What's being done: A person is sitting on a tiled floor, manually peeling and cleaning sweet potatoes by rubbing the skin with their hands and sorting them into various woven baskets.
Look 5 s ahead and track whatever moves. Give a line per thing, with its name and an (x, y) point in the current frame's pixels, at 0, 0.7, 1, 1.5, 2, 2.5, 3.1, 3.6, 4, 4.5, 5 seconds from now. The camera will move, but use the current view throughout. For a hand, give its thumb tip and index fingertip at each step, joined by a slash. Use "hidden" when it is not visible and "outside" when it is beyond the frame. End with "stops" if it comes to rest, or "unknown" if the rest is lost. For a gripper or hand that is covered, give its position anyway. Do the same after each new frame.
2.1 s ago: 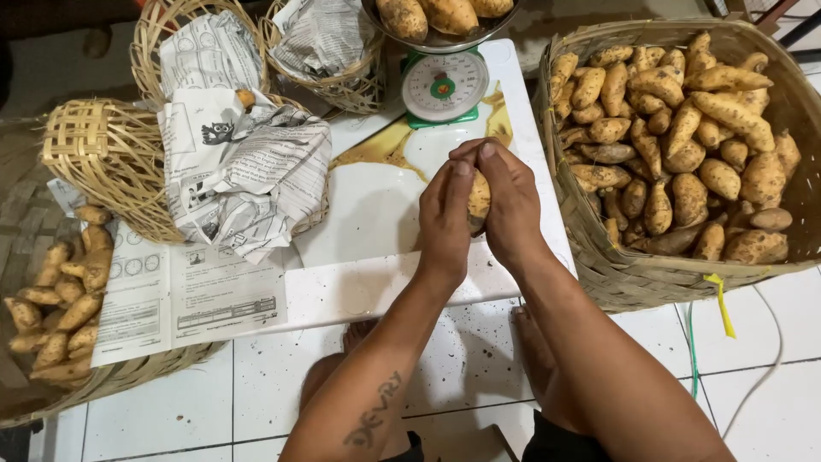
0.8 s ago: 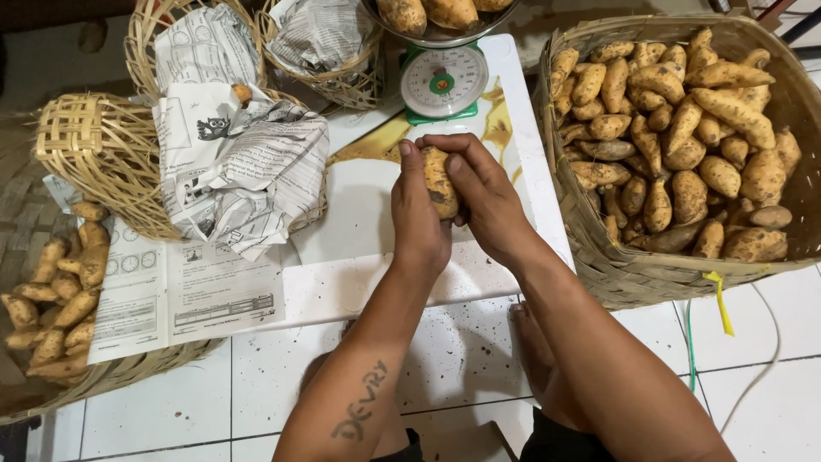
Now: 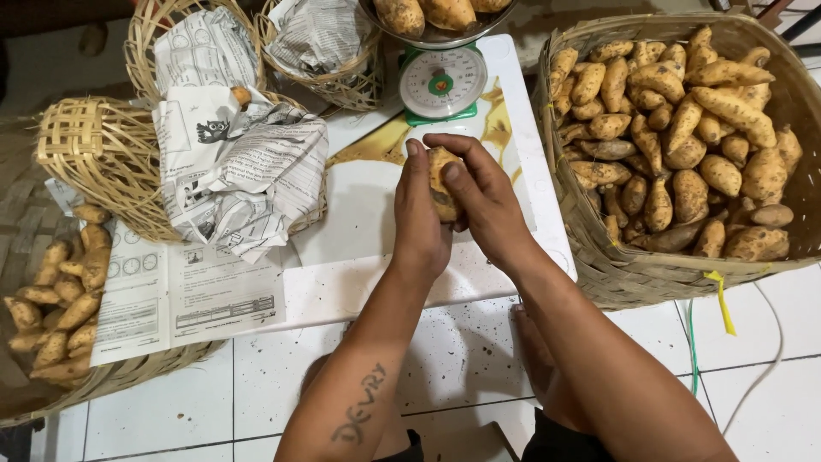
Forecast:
plump yellow sweet potato: (444, 181) (443, 160) (463, 175) (456, 168) (474, 171) (440, 172) (450, 183) (467, 167) (500, 143) (464, 175) (512, 151)
left hand: (406, 138)/(443, 158) (417, 151)/(437, 145) (431, 159)/(453, 150) (428, 159)/(441, 148) (451, 167)/(455, 154) (427, 153)/(437, 139) (421, 161)/(441, 152) (456, 165)/(455, 127) (503, 197)/(486, 141) (440, 172)/(443, 130) (466, 178)/(454, 136)
right hand: (449, 166)/(436, 146) (445, 171)/(444, 114) (481, 140)/(454, 131) (447, 178)/(451, 133) (505, 136)/(466, 146) (451, 185)/(439, 128) (474, 160)/(455, 137) (477, 172)/(464, 143) (502, 145)/(501, 108) (505, 135)/(504, 102) (479, 150)/(526, 144)

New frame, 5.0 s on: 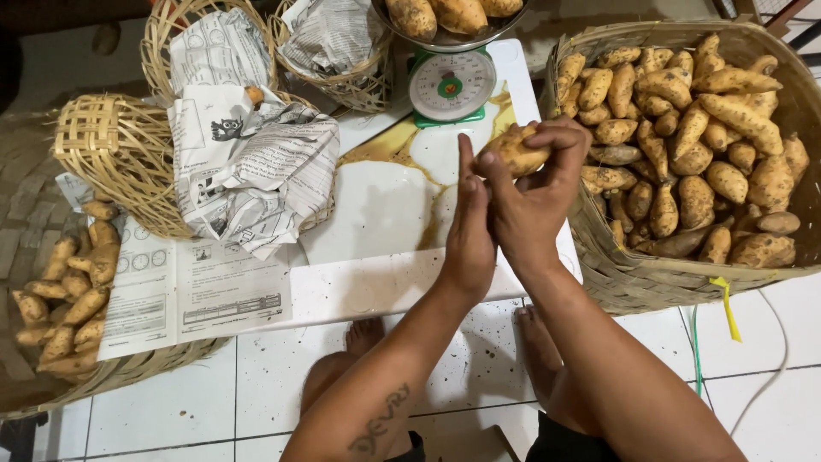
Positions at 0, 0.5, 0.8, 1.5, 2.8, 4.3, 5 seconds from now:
plump yellow sweet potato: (517, 151) (438, 189) (452, 190) (457, 206) (456, 201) (453, 196) (434, 177)
left hand: (472, 179)/(459, 137) (397, 151)/(407, 120) (419, 161)/(427, 116) (453, 158)/(477, 133) (485, 189)/(510, 178) (442, 159)/(448, 170) (424, 152)/(424, 136)
right hand: (484, 151)/(531, 145) (429, 194)/(429, 155) (446, 190)/(446, 162) (472, 158)/(449, 202) (470, 189)/(453, 216) (483, 160)/(442, 201) (438, 195)/(436, 149)

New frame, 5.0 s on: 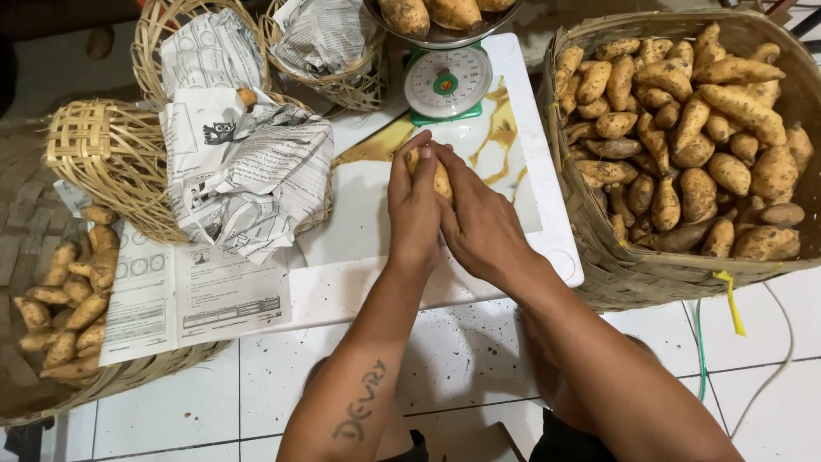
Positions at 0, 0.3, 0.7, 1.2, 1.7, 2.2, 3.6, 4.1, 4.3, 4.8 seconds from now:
plump yellow sweet potato: (432, 176) (449, 172) (434, 169) (448, 162) (453, 116) outside outside outside hidden hidden
left hand: (422, 151)/(422, 135) (426, 150)/(438, 134) (423, 148)/(431, 126) (432, 163)/(436, 130) (469, 124)/(425, 82) outside (619, 136)/(632, 77) (619, 203)/(620, 186) (582, 222)/(578, 218) (563, 209)/(553, 214)
right hand: (436, 193)/(435, 147) (452, 186)/(441, 142) (444, 190)/(443, 132) (453, 168)/(450, 124) (455, 130)/(478, 73) (418, 15)/outside (563, 140)/(581, 109) (662, 212)/(657, 191) (670, 211)/(670, 192) (650, 200)/(644, 183)

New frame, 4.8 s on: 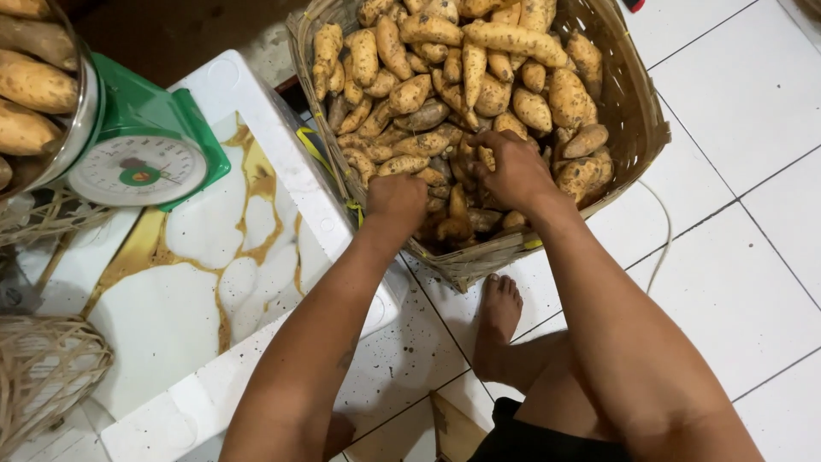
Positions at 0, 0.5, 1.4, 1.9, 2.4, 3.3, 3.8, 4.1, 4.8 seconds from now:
left hand: (411, 196)/(407, 202) (387, 154)/(389, 161) (375, 153)/(370, 155) (370, 150)/(366, 153) (363, 128)/(368, 128) (379, 121)/(374, 120) (378, 124)/(377, 119) (375, 118)/(379, 109) (373, 110)/(375, 108)
right hand: (481, 164)/(472, 142) (463, 149)/(460, 121) (401, 182)/(398, 158) (396, 186)/(395, 158) (396, 193)/(397, 180) (423, 125)/(402, 96) (432, 144)/(410, 124) (427, 144)/(409, 124) (407, 130)/(414, 126)

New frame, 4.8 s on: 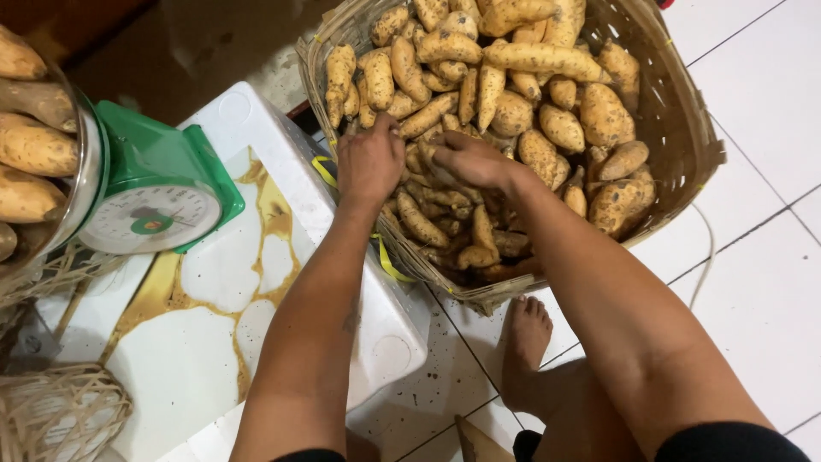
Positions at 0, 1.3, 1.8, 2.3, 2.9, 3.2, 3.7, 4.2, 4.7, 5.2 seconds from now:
slender brownish sweet potato: hidden (456, 265) (430, 249) (444, 231) (431, 233) (421, 215) (398, 247) (427, 235) (458, 225) (441, 224)
left hand: (391, 135)/(393, 132) (441, 250)/(470, 225) (450, 264)/(429, 219) (459, 248)/(449, 219) (418, 223)/(419, 199) (410, 231)/(383, 187) (365, 224)/(394, 208) (452, 238)/(419, 223) (483, 228)/(451, 220) (450, 220)/(439, 218)
right hand: (427, 154)/(433, 146) (465, 212)/(441, 192) (462, 203)/(408, 199) (469, 184)/(425, 193) (451, 185)/(417, 168) (448, 179)/(453, 146) (422, 212)/(404, 190) (465, 186)/(424, 203) (496, 172)/(470, 199) (476, 176)/(451, 169)

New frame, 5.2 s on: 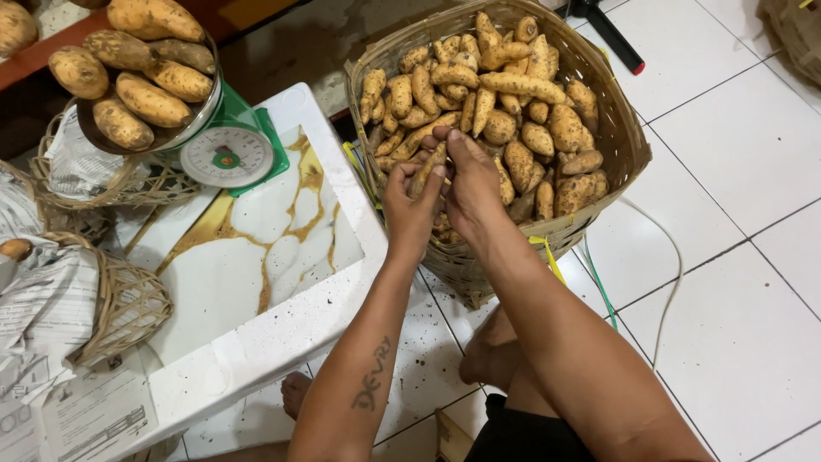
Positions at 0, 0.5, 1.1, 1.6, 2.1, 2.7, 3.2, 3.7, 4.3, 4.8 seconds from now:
slender brownish sweet potato: (428, 171) (418, 195) (379, 179) (272, 202) (266, 217) (329, 228) (322, 239) (298, 204) (277, 203) (264, 233)
left hand: (435, 165)/(428, 171) (401, 161)/(421, 171) (391, 198)/(385, 183) (242, 204)/(254, 184) (261, 221)/(278, 193) (294, 215)/(325, 199) (299, 211)/(326, 206) (270, 206)/(316, 221) (255, 212)/(291, 202) (250, 211)/(271, 207)
right hand: (455, 134)/(438, 130) (453, 139)/(430, 120) (371, 157)/(368, 141) (305, 210)/(292, 184) (272, 235)/(240, 196) (311, 181)/(290, 203) (298, 182)/(270, 182) (272, 206)/(269, 177) (262, 214)/(264, 166) (236, 229)/(239, 191)

